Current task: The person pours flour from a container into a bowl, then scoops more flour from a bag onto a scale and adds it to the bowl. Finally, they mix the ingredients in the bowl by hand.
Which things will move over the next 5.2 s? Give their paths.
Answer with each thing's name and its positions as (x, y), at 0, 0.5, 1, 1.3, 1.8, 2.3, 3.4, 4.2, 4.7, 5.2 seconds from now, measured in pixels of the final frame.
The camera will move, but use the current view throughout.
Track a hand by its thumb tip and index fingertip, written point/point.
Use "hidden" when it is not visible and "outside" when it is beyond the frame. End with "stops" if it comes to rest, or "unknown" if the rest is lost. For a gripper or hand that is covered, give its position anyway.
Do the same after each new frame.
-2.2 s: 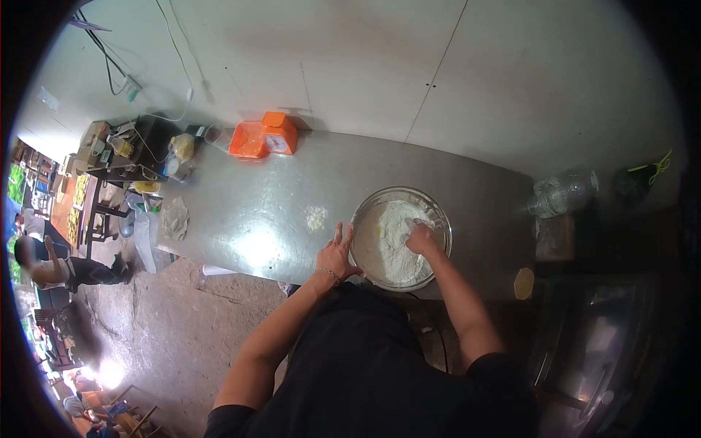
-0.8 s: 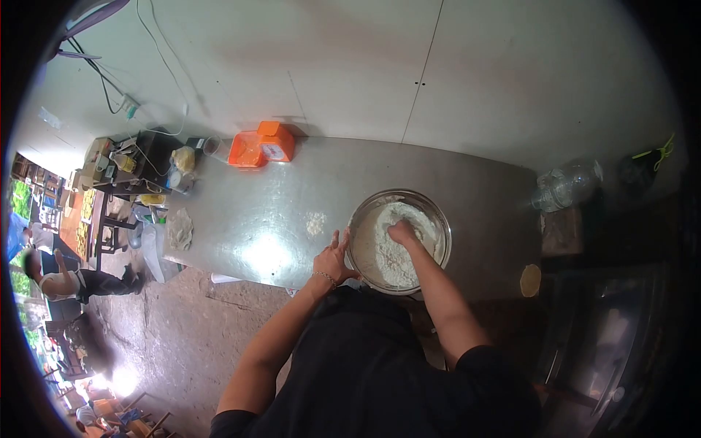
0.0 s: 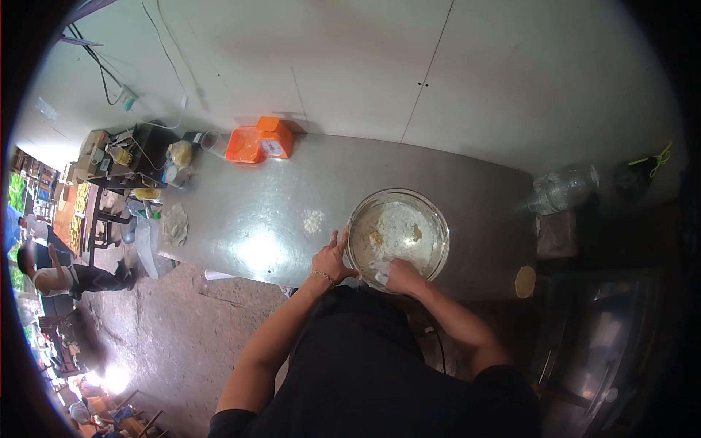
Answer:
right hand: (382, 275)/(377, 268) (398, 253)/(399, 251) (390, 225)/(394, 225) (376, 259)/(372, 247) (406, 232)/(405, 226) (361, 239)/(364, 238) (384, 264)/(378, 256) (395, 258)/(394, 251) (401, 222)/(402, 217) (369, 254)/(367, 249)

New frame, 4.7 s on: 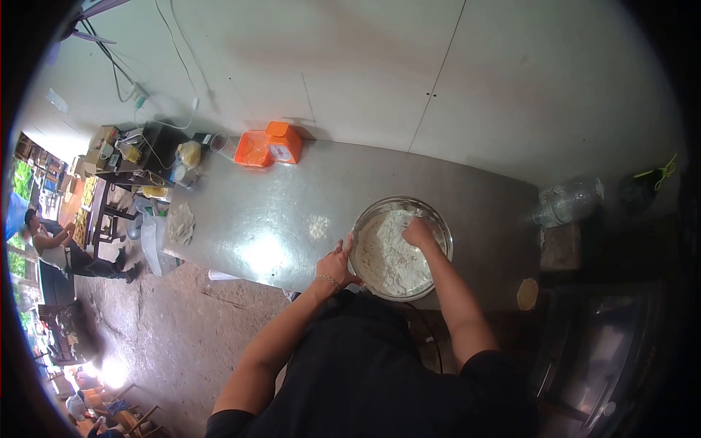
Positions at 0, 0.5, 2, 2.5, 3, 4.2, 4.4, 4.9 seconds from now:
right hand: (405, 231)/(407, 226) (373, 261)/(371, 257) (414, 283)/(415, 280) (396, 245)/(400, 230) (391, 265)/(383, 254) (388, 272)/(390, 265) (382, 267)/(382, 260) (375, 267)/(371, 247)

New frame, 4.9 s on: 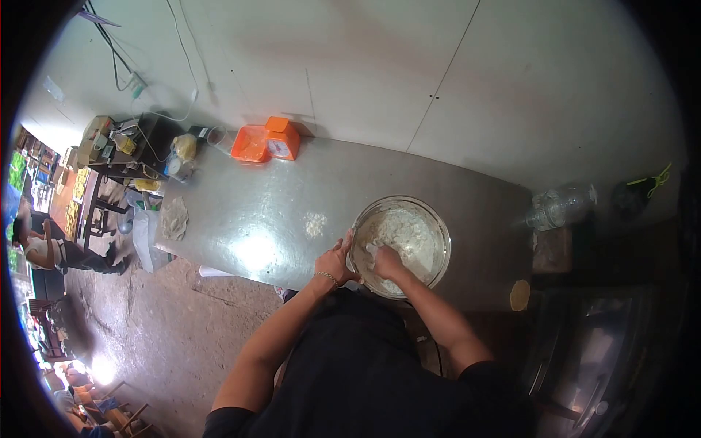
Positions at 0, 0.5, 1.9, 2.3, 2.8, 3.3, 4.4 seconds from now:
right hand: (372, 266)/(368, 245) (413, 277)/(412, 273) (384, 278)/(379, 267) (407, 252)/(406, 238) (393, 278)/(390, 269) (380, 256)/(381, 240) (369, 258)/(367, 248)

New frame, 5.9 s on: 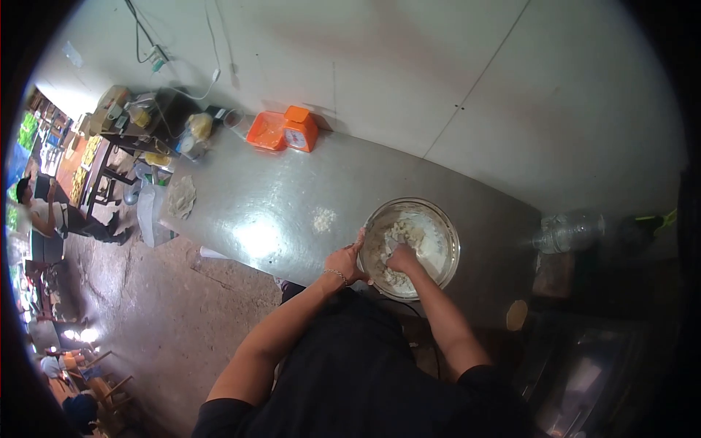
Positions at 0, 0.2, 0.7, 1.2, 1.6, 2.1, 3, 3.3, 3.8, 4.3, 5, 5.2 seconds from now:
left hand: (370, 283)/(361, 229) (369, 283)/(361, 228) (368, 283)/(362, 229) (368, 282)/(362, 229) (369, 281)/(363, 227) (368, 280)/(363, 227) (371, 278)/(365, 224) (376, 286)/(367, 232) (379, 285)/(366, 232) (378, 289)/(359, 241) (369, 222)/(360, 207) (362, 229)/(357, 227)
right hand: (388, 260)/(389, 238) (387, 265)/(383, 251) (428, 270)/(428, 256) (379, 251)/(379, 242) (427, 281)/(427, 273) (410, 250)/(408, 237) (406, 239)/(407, 228) (383, 264)/(382, 253) (396, 244)/(398, 230) (421, 265)/(418, 256) (410, 260)/(411, 250) (409, 267)/(412, 254)

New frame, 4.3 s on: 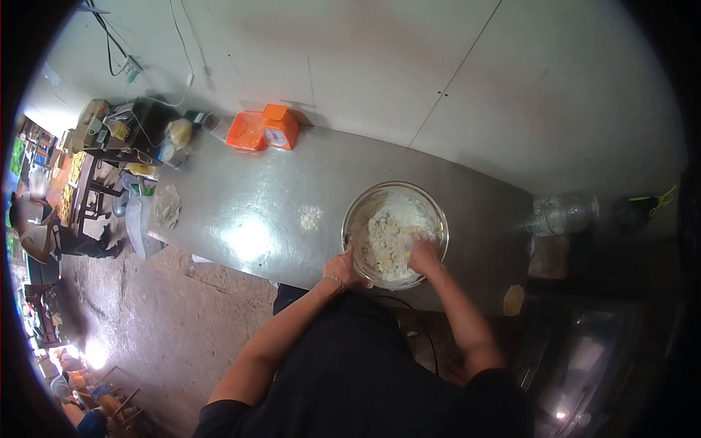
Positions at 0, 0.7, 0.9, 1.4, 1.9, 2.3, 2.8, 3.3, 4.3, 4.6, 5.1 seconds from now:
large steel mixing bowl: (395, 235) (395, 230) (397, 233) (378, 234) (245, 223) (195, 230) (197, 226) (202, 225) (190, 225) stops
left hand: (369, 286)/(347, 238) (355, 219)/(346, 203) (349, 226)/(343, 224) (337, 246)/(337, 249) (231, 265)/(232, 261) (200, 269)/(200, 265) (186, 260)/(181, 255) (174, 249)/(170, 240) stops
right hand: (412, 257)/(409, 249) (401, 254)/(401, 244) (399, 261)/(402, 248) (380, 249)/(382, 232) (264, 245)/(263, 225) (206, 243)/(205, 226) (212, 240)/(214, 222) (211, 206)/(222, 199) (220, 248)/(219, 240) (220, 227)/(215, 220) (210, 233)/(209, 228)

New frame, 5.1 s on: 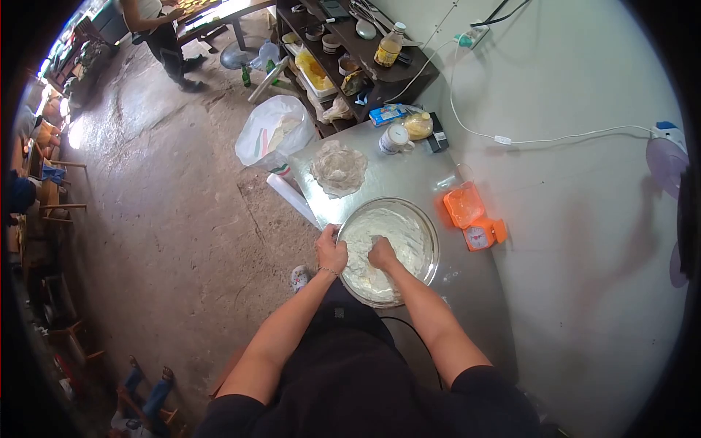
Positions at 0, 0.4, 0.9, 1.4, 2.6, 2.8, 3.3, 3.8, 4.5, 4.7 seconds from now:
right hand: (371, 252)/(370, 241) (384, 241)/(384, 225) (391, 283)/(382, 267) (388, 251)/(387, 230) (349, 252)/(354, 249) (364, 285)/(367, 276) (385, 268)/(378, 246) (379, 248)/(375, 229) (375, 223)/(379, 220) (347, 255)/(348, 252)

